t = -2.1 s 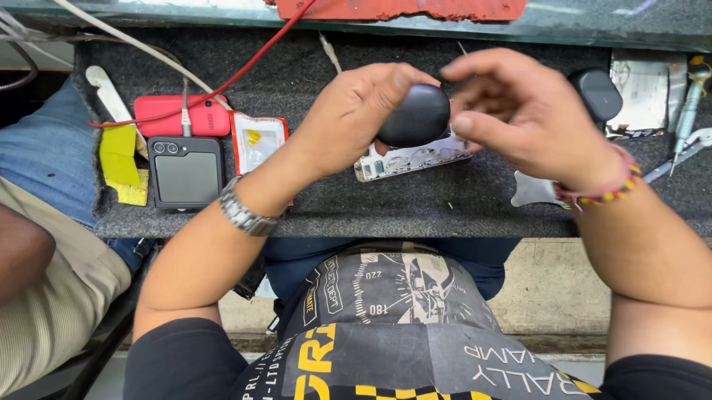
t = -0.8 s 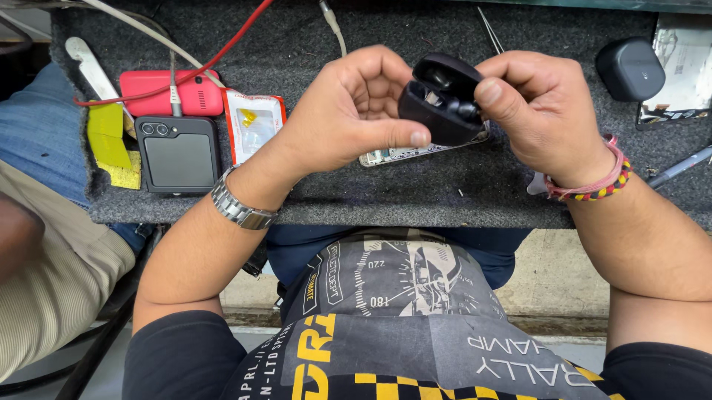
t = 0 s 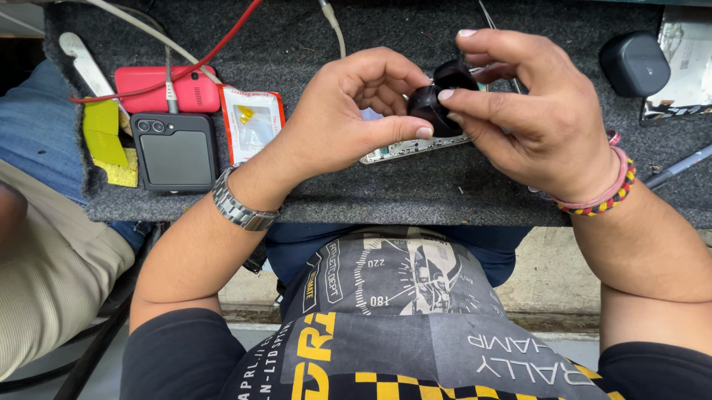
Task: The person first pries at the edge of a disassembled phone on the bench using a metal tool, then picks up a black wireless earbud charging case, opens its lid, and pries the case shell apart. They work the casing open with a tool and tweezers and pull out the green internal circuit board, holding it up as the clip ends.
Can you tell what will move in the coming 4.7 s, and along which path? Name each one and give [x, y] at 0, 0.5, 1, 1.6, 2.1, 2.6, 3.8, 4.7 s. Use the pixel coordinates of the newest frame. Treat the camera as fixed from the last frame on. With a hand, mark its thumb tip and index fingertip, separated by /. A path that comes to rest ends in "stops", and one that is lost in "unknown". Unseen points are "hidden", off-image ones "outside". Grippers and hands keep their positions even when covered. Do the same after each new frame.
black oval earbud charging case: [442, 102] [441, 117] [441, 115] [437, 107] [448, 103] [448, 96] [437, 78] [452, 96]
small silver metal connector: [473, 92] [514, 88] [562, 84] [532, 154] [547, 125] [534, 78] hidden hidden
left hand: [424, 134]/[423, 90] [424, 143]/[421, 102] [422, 137]/[415, 94] [421, 134]/[414, 88] [415, 129]/[428, 73] [412, 122]/[426, 49] [416, 107]/[402, 13] [424, 136]/[419, 19]
right hand: [454, 110]/[447, 95] [458, 136]/[459, 119] [577, 93]/[574, 78] [544, 168]/[540, 150] [553, 141]/[555, 114] [535, 87]/[552, 63] [541, 67]/[560, 51] [534, 51]/[539, 47]

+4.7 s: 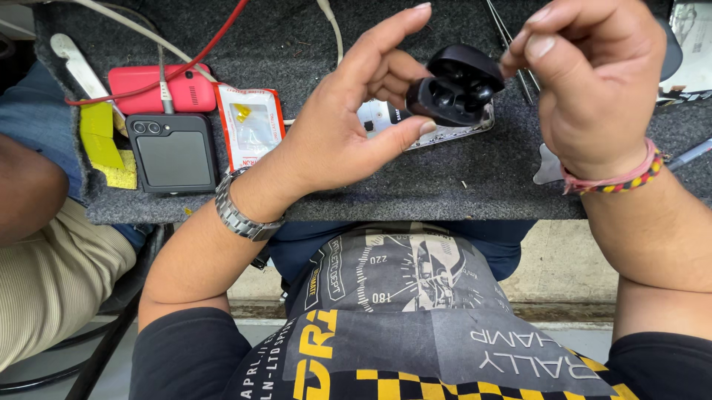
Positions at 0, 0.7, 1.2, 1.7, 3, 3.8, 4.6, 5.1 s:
black oval earbud charging case: [454, 88] [448, 67] [448, 64] [356, 2] [445, 84] [437, 82] [453, 98] [450, 103]
left hand: [425, 130]/[418, 8] [422, 116]/[407, 26] [425, 116]/[407, 19] [330, 27]/outside [418, 111]/outside [413, 103]/[404, 15] [415, 106]/[436, 66] [414, 100]/[425, 85]
right hand: [539, 38]/[544, 33] [473, 83]/[500, 64] [470, 83]/[495, 62] [518, 68]/[524, 45] [473, 113]/[480, 65] [477, 121]/[479, 55] [488, 135]/[460, 60] [488, 129]/[453, 79]

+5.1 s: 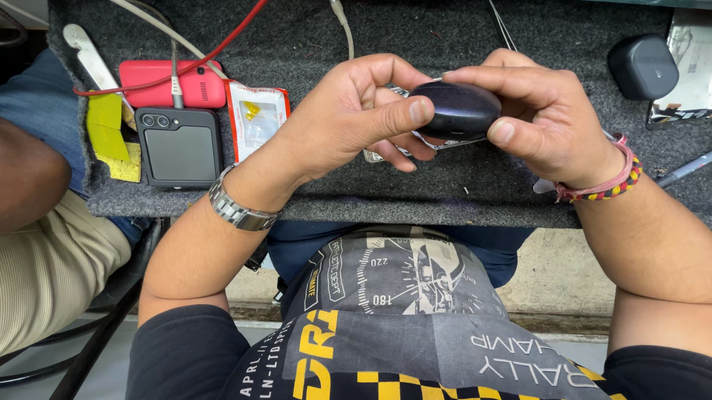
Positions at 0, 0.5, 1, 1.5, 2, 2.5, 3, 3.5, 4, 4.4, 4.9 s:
black oval earbud charging case: [455, 110] [452, 112] [443, 94] [459, 103] [458, 102] [457, 85] [452, 88] [446, 72] [442, 78] [447, 92] [448, 104]
small silver metal connector: hidden hidden hidden hidden hidden hidden hidden [516, 56] [507, 76] [501, 88] [501, 100]
left hand: [421, 105]/[431, 92] [420, 103]/[426, 99] [418, 103]/[435, 57] [423, 144]/[437, 38] [418, 139]/[437, 29] [426, 133]/[430, 12] [424, 116]/[440, 48] [416, 107]/[418, 35] [411, 90]/[407, 62] [409, 88]/[409, 78] [411, 96]/[411, 87]
right hand: [492, 136]/[458, 87] [491, 134]/[457, 92] [468, 135]/[457, 70] [493, 89]/[473, 94] [495, 87]/[478, 86] [543, 60]/[502, 49] [529, 65]/[502, 58] [515, 61]/[529, 30] [506, 87]/[521, 66] [497, 105]/[517, 83] [493, 116]/[516, 90]

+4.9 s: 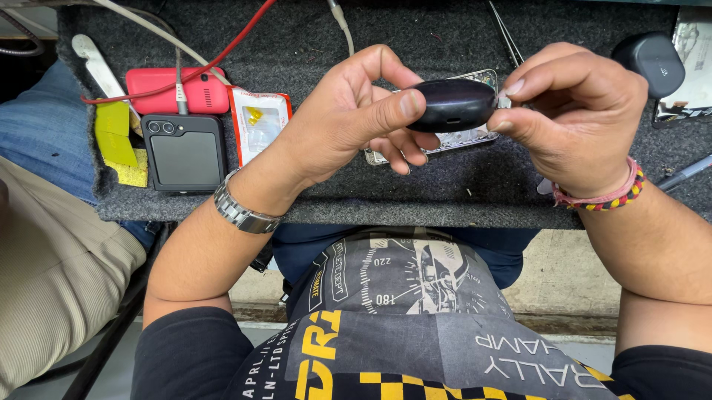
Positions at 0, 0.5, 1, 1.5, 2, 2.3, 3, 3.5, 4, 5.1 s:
black oval earbud charging case: [449, 106] [445, 84] [453, 80] [456, 88] [458, 89] [444, 89] [448, 93] [450, 88] [425, 79] [394, 42]
left hand: [412, 99]/[413, 89] [416, 108]/[427, 31] [420, 126]/[416, 28] [416, 134]/[424, 51] [420, 134]/[427, 51] [417, 124]/[422, 30] [416, 122]/[411, 20] [414, 114]/[405, 19] [385, 109]/[384, 57] [368, 79]/[338, 32]
right hand: [495, 117]/[518, 91] [495, 104]/[512, 84] [490, 80]/[482, 74] [473, 121]/[475, 93] [468, 118]/[477, 85] [486, 105]/[485, 63] [525, 92]/[497, 86] [534, 50]/[477, 79] [480, 79]/[461, 76] [463, 108]/[459, 77]

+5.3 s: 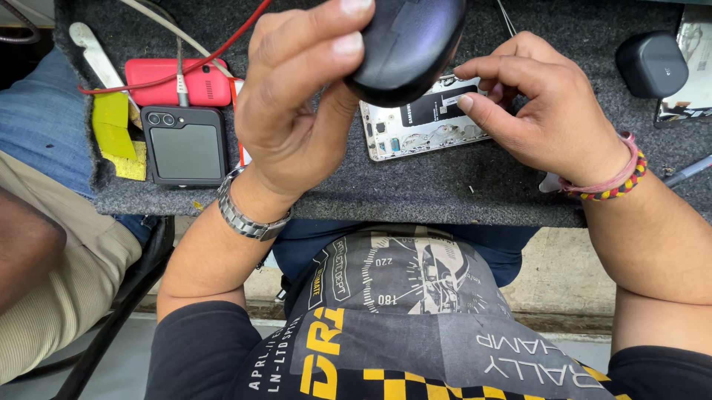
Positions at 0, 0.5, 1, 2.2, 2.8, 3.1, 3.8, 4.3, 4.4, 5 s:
black oval earbud charging case: [406, 47] [431, 47] [457, 95] [461, 108] [450, 106] [451, 117] [433, 108] stops
small silver metal connector: hidden hidden hidden hidden hidden hidden hidden [488, 106] [484, 110] [466, 132]
left hand: [369, 76]/[350, 47] [394, 81]/[387, 27] [414, 116]/[427, 67] [417, 142]/[432, 75] [419, 125]/[429, 26] [421, 133]/[441, 61] [428, 132]/[457, 60] [424, 142]/[449, 61] stops
right hand: [466, 106]/[461, 75] [473, 110]/[469, 76] [493, 123]/[483, 93] [505, 137]/[494, 97] [465, 175]/[487, 83] [468, 173]/[489, 85] [507, 98]/[482, 74] [489, 113]/[502, 89] [484, 118]/[498, 99] [471, 142]/[481, 125]

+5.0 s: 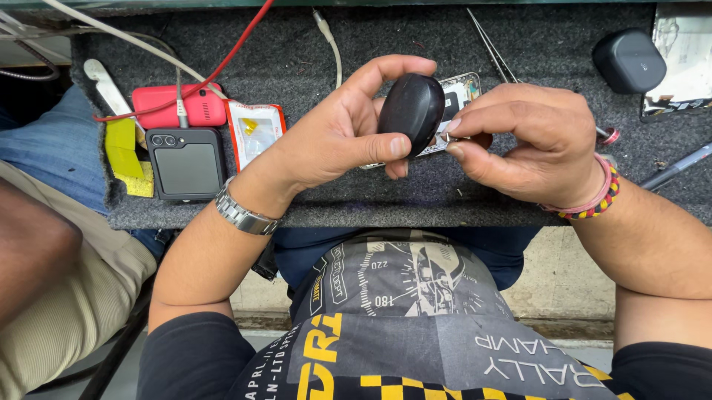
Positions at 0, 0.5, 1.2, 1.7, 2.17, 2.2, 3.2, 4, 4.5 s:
small silver metal connector: [448, 137] [459, 137] [461, 122] [460, 120] [453, 124] [452, 125] [446, 129] [445, 131] [444, 135]
left hand: [407, 150]/[426, 70] [407, 149]/[426, 75] [415, 147]/[410, 60] [424, 153]/[395, 86] [430, 159]/[402, 105] [430, 159]/[402, 105] [432, 158]/[398, 109] stops
right hand: [454, 146]/[461, 129] [459, 138]/[471, 127] [470, 126]/[467, 114] [468, 124]/[472, 114] [459, 137]/[470, 122] [458, 137]/[469, 123] [453, 134]/[464, 123] [453, 138]/[473, 131] [456, 141]/[468, 130]

